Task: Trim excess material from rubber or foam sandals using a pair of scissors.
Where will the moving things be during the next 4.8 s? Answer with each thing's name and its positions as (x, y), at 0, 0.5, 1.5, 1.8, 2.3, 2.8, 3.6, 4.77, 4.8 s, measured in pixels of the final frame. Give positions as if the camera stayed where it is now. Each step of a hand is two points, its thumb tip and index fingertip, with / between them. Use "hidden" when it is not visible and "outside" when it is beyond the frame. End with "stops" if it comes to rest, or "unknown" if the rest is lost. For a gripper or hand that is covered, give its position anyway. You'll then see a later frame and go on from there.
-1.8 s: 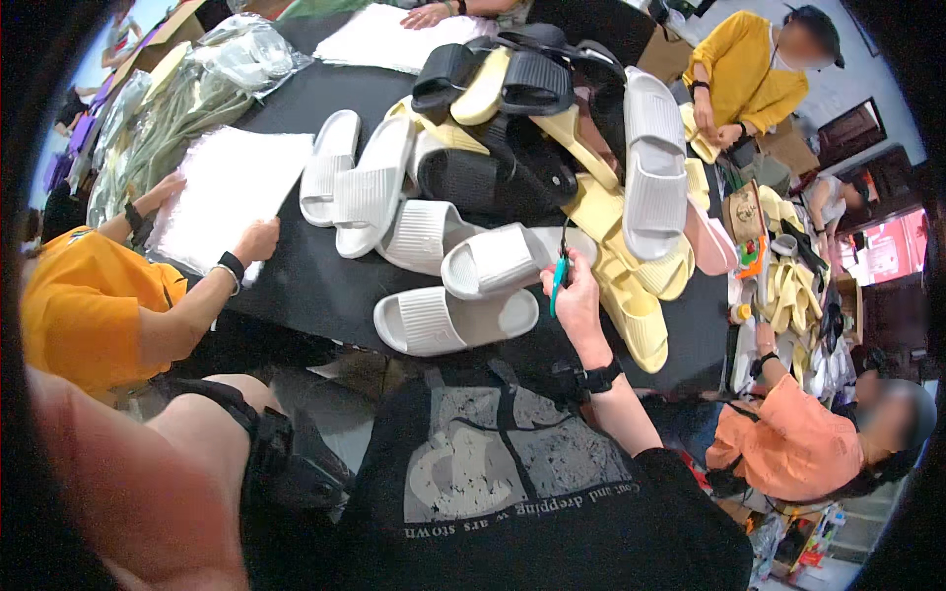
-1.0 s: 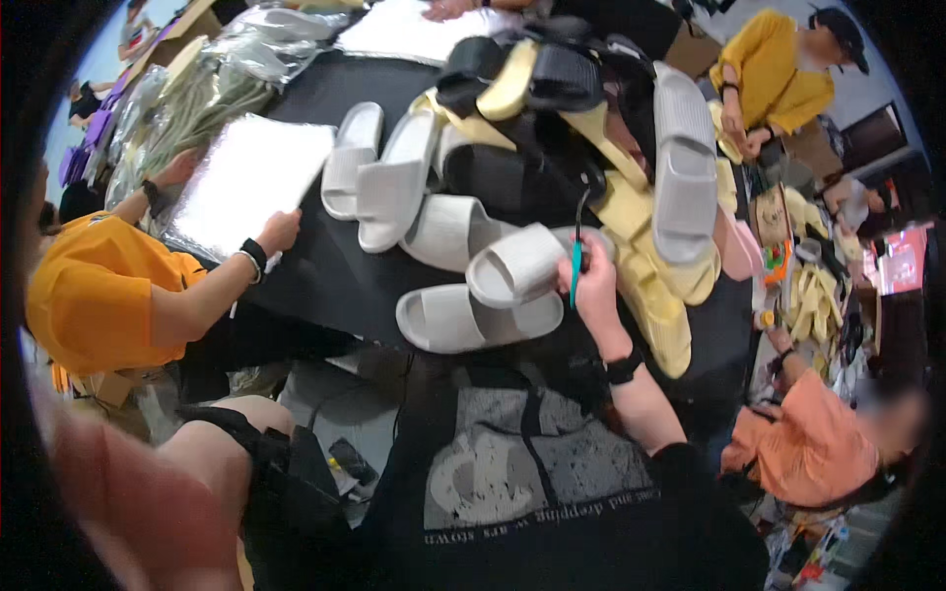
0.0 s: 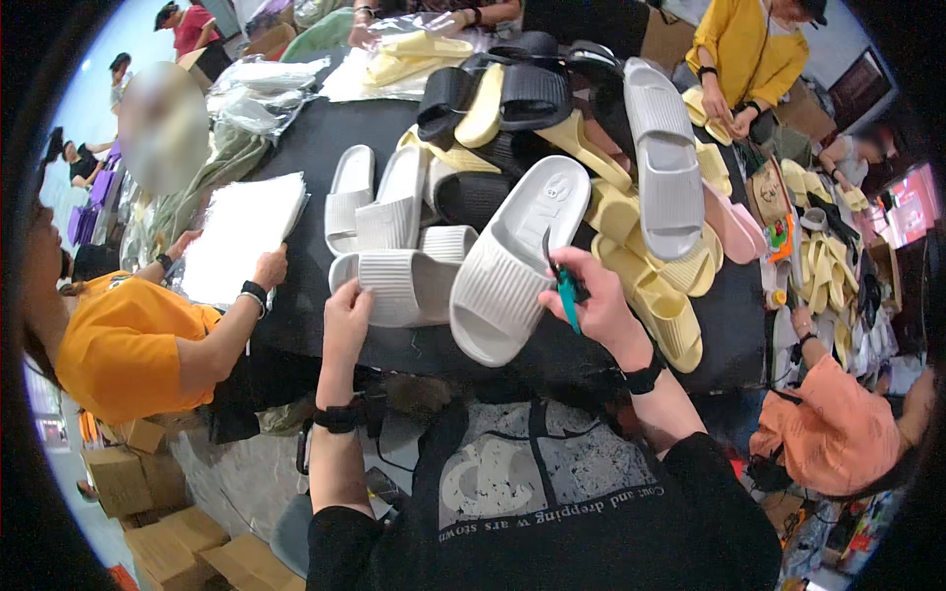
teal-handled scissors: (562, 284) (508, 324) (560, 321) (549, 312) (548, 295) (588, 287) (555, 302) (535, 284) (540, 282)
light gray ribbed slide sandal: (520, 259) (475, 303) (509, 286) (501, 289) (500, 286) (538, 284) (513, 312) (496, 307) (497, 308)
light gray ribbed slide sandal: (411, 288) (398, 261) (398, 247) (393, 252) (387, 254) (417, 280) (413, 281) (422, 279) (423, 280)
left hand: (368, 291)/(371, 281) (396, 243)/(389, 239) (465, 247)/(438, 214) (465, 249)/(442, 225) (464, 248)/(442, 226) (451, 279)/(403, 239) (445, 297)/(400, 262) (463, 299)/(421, 260) (462, 299)/(421, 261)
right hand: (546, 294)/(558, 252) (506, 339)/(494, 307) (544, 336)/(555, 305) (528, 332)/(539, 298) (531, 306)/(534, 282) (580, 304)/(578, 264) (562, 320)/(547, 288) (524, 308)/(525, 270) (529, 306)/(531, 270)

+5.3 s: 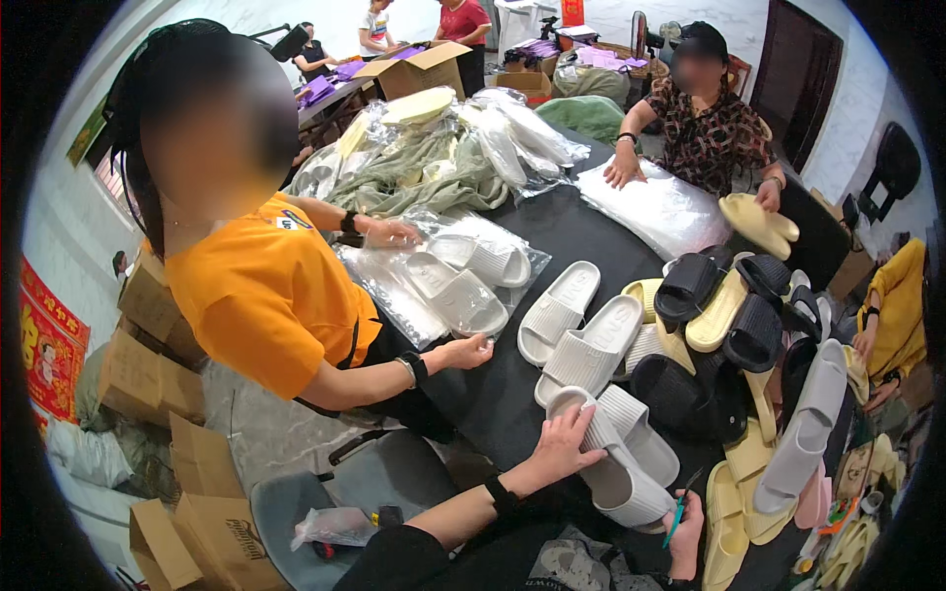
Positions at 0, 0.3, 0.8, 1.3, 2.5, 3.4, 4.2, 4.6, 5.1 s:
teal-handled scissors: (680, 507) (685, 489) (700, 491) (680, 485) (691, 493) (685, 543) (702, 558) (706, 549) (804, 550)
light gray ribbed slide sandal: (622, 476) (627, 468) (640, 461) (626, 451) (614, 470) (666, 488) (665, 521) (666, 518) (837, 489)
light gray ribbed slide sandal: (600, 436) (598, 431) (609, 410) (605, 386) (610, 401) (686, 414) (661, 458) (663, 460) (855, 438)
left hand: (601, 453)/(590, 405) (603, 446)/(592, 403) (584, 425)/(563, 377) (592, 429)/(585, 388) (586, 441)/(587, 399) (669, 424)/(666, 404) (632, 379)/(655, 364) (646, 385)/(659, 369) (596, 429)/(599, 427)
right hand: (663, 515)/(678, 494) (675, 494)/(685, 471) (695, 484)/(700, 470) (655, 494)/(676, 467) (668, 505)/(693, 475) (663, 547)/(694, 522) (684, 564)/(699, 541) (685, 554)/(701, 536) (800, 540)/(812, 535)

